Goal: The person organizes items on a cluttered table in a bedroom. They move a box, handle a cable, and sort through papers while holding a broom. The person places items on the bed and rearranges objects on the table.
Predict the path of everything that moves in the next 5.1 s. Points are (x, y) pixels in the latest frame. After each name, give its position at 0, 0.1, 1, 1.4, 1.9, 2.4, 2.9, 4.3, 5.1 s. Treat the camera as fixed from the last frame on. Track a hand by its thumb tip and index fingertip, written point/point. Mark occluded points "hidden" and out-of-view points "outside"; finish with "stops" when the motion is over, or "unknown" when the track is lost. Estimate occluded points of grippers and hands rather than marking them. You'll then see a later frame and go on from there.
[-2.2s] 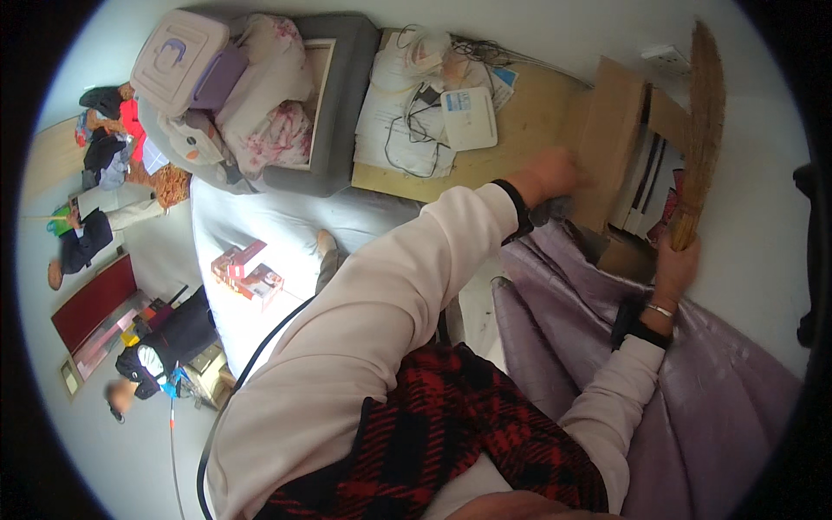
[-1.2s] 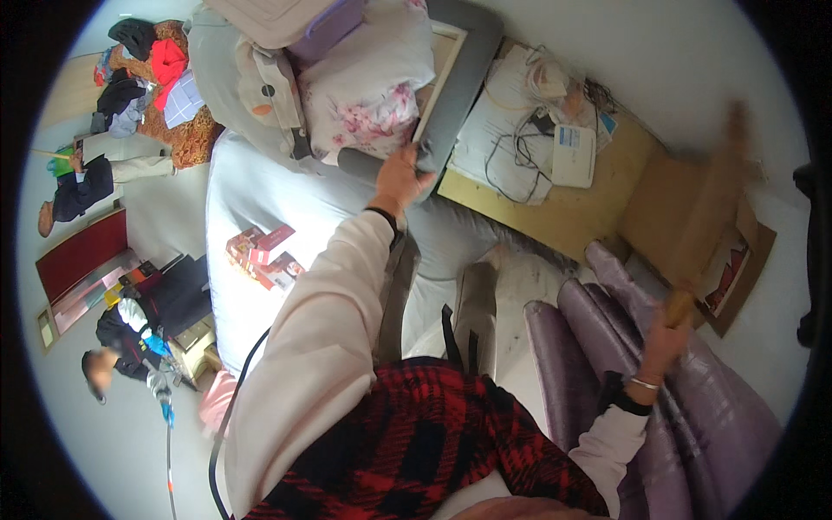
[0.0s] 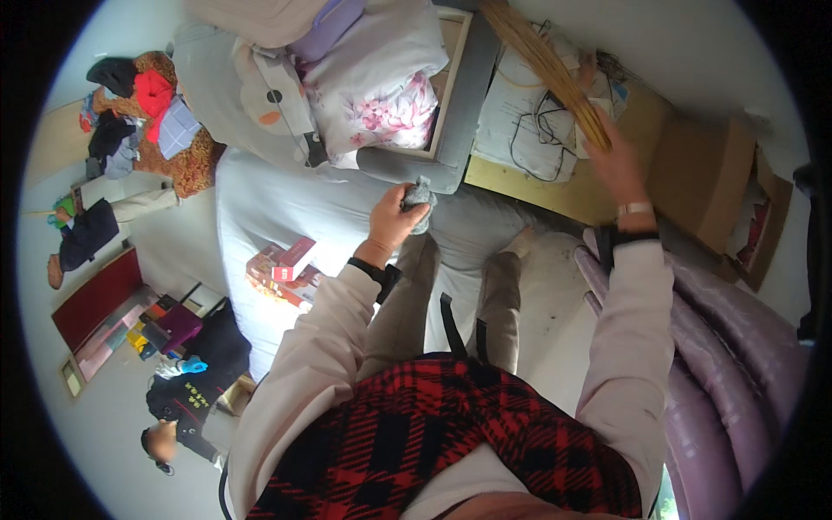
straw hand broom: (551, 73) (535, 52) (498, 107) (551, 78) (532, 259) (656, 176) (646, 143) stops
gray cleaning rag: (417, 201) (417, 200) (397, 179) (411, 186) (381, 172) (415, 142) (415, 143) (417, 147) (423, 151)
white router: (593, 125) (593, 125) (593, 125) (593, 125) (593, 125) (593, 125) (598, 128) (615, 152) (582, 140)
left hand: (426, 206)/(413, 188) (429, 201)/(414, 182) (409, 180)/(394, 167) (422, 189)/(407, 174) (393, 171)/(377, 159) (438, 154)/(420, 131) stops
right hand: (585, 141)/(596, 104) (567, 114)/(575, 79) (544, 175)/(545, 141) (542, 137)/(561, 116) (570, 321)/(577, 291) (619, 222)/(634, 222) (592, 142)/(625, 138) (633, 161)/(622, 159) (585, 64)/(595, 66)

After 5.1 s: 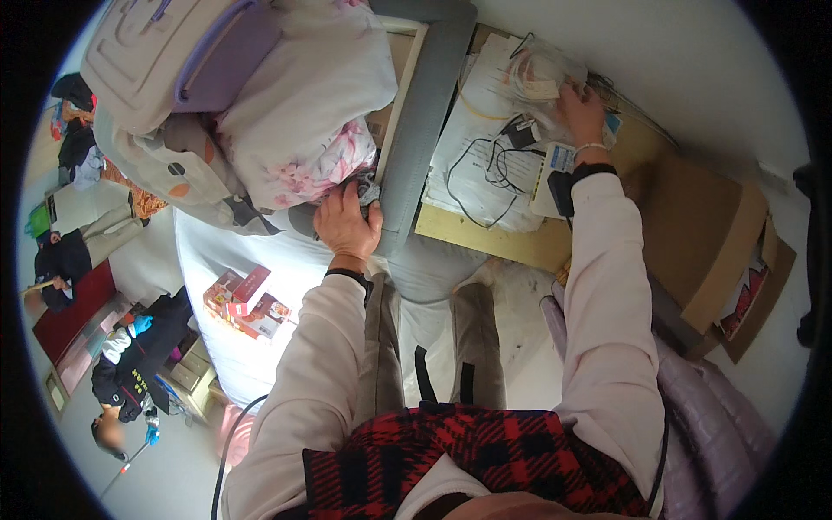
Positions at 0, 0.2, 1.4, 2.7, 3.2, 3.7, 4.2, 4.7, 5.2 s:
gray cleaning rag: (367, 192) (367, 193) (365, 190) (275, 508) hidden hidden hidden hidden hidden
coiled white cable with clear and orange plastic bag: (543, 78) (547, 95) (522, 144) hidden hidden hidden hidden hidden hidden
left hand: (375, 201)/(352, 180) (375, 202)/(353, 181) (374, 203)/(352, 182) outside/(699, 460) unknown
right hand: (566, 87)/(578, 89) (570, 109)/(568, 105) (534, 125)/(552, 113) (625, 502)/outside (708, 498)/(723, 470) unknown

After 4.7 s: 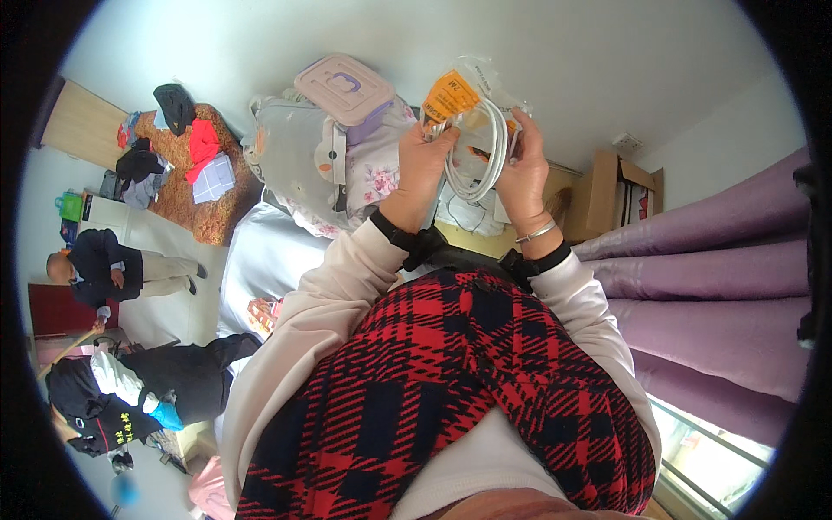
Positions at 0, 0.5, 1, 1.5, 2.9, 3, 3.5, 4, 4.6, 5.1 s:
coiled white cable with clear and orange plastic bag: (473, 130) (461, 132) (470, 122) (471, 131) (474, 112) (475, 111) (481, 116) (484, 121) (486, 117) (482, 112)
left hand: (456, 133)/(455, 124) (435, 130)/(424, 115) (445, 124)/(421, 106) (454, 119)/(455, 102) (446, 89)/(448, 84) (447, 90)/(449, 83) (457, 98)/(459, 89) (482, 116)/(450, 74) (501, 96)/(463, 75) (481, 83)/(445, 62)
right hand: (484, 144)/(513, 114) (484, 169)/(467, 148) (498, 145)/(514, 118) (500, 142)/(498, 123) (518, 134)/(521, 115) (516, 133)/(519, 116) (520, 111)/(520, 99) (512, 111)/(514, 99) (514, 111)/(516, 106) (514, 102)/(516, 104)

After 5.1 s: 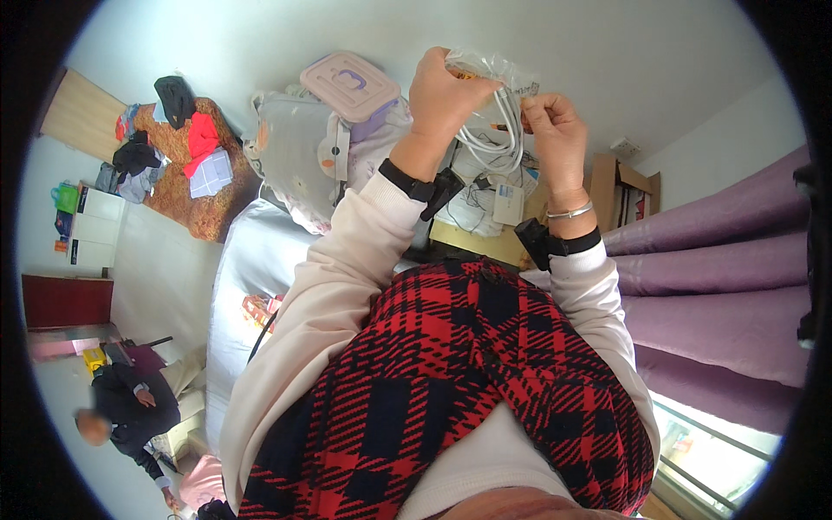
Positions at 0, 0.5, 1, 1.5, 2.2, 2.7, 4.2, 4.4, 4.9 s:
coiled white cable with clear and orange plastic bag: (494, 109) (504, 85) (540, 92) (604, 142) (567, 101) (567, 113) (502, 99) (498, 101) (485, 123)
left hand: (493, 81)/(459, 61) (501, 71)/(470, 55) (535, 84)/(517, 64) (593, 126)/(595, 104) (536, 129)/(533, 126) (546, 147)/(543, 146) (498, 87)/(501, 93) (494, 84)/(495, 93) (476, 116)/(469, 127)
right hand: (526, 101)/(526, 103) (534, 98)/(538, 89) (556, 109)/(540, 109) (615, 157)/(607, 150) (606, 129)/(598, 117) (609, 134)/(602, 121) (524, 148)/(528, 115) (516, 146)/(526, 116) (513, 135)/(515, 133)

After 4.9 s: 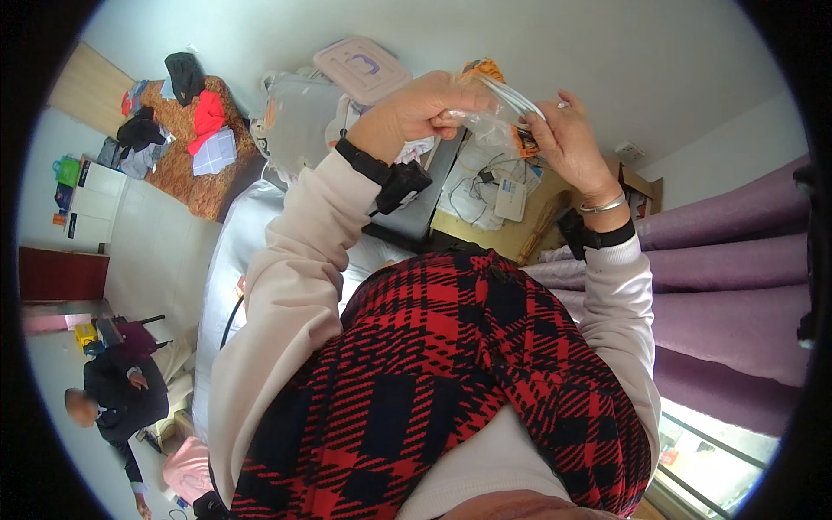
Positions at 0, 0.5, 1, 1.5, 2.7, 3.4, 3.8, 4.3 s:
coiled white cable with clear and orange plastic bag: (498, 107) (483, 123) (489, 136) (468, 152) (480, 140) (461, 206) (440, 221) (455, 193)
left hand: (489, 98)/(482, 110) (463, 112)/(464, 100) (472, 162)/(469, 154) (465, 112)/(469, 118) (479, 160)/(480, 150) (441, 205)/(446, 209) (427, 224)/(425, 222) (442, 200)/(443, 200)
right hand: (524, 120)/(526, 120) (501, 123)/(511, 128) (487, 133)/(496, 138) (493, 139)/(489, 136) (499, 147)/(486, 146) (468, 209)/(468, 203) (478, 241)/(487, 240) (513, 218)/(523, 221)

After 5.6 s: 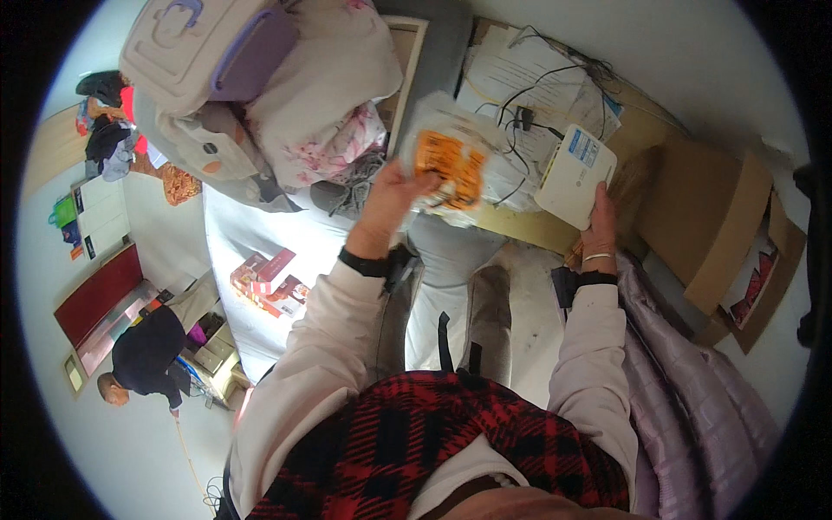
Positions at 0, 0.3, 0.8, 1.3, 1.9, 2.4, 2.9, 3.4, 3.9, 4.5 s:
gray cleaning rag: (356, 188) (356, 188) (356, 188) (356, 188) (356, 188) (400, 177) (408, 177) (416, 178) hidden hidden
white router: (576, 175) (551, 166) (547, 165) (547, 165) (547, 165) (547, 165) (547, 165) (547, 165) (547, 165) hidden
coiled white cable with clear and orange plastic bag: (452, 161) (324, 128) (323, 174) (320, 259) (340, 258) stops
left hand: (433, 175)/(437, 158) (303, 152)/(304, 130) (292, 192)/(288, 175) (302, 272)/(299, 265) (319, 262)/(308, 258) (419, 182)/(419, 169) (435, 204)/(433, 182) (418, 206)/(425, 184) (435, 217)/(436, 186) (381, 299)/(370, 277)
right hand: (602, 182)/(586, 177) (579, 170)/(567, 168) (582, 182)/(581, 177) (511, 237)/(512, 230) (484, 244)/(487, 235) (483, 252)/(484, 240) (479, 258)/(478, 242) (513, 248)/(518, 254) (547, 208)/(554, 193) (534, 149)/(550, 139)

